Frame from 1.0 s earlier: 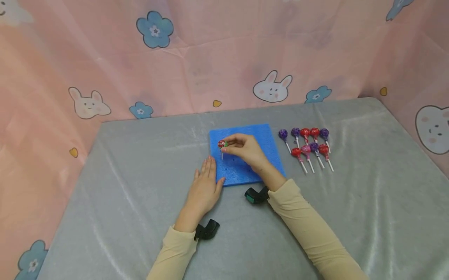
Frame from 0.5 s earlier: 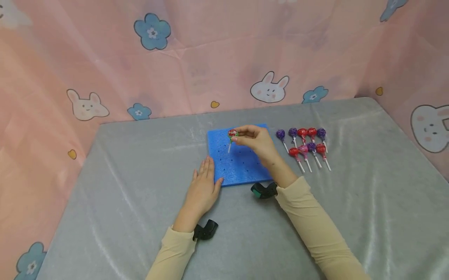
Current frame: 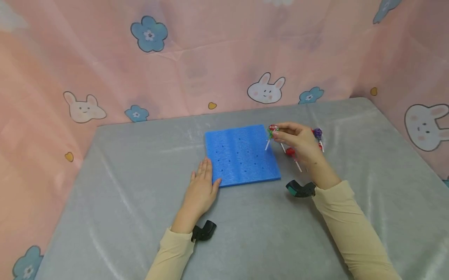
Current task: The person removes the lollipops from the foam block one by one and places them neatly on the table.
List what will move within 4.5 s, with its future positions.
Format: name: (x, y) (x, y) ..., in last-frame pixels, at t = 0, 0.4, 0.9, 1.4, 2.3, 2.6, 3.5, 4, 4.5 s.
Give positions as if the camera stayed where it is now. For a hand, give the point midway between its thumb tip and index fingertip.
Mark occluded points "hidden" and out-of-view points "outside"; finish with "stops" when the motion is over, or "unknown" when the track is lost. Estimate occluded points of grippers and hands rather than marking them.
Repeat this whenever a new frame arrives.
green lollipop: (271, 134) (303, 133) (327, 143) (330, 150) stops
right hand: (279, 131) (311, 130) (333, 137) (330, 143) (334, 144) unknown

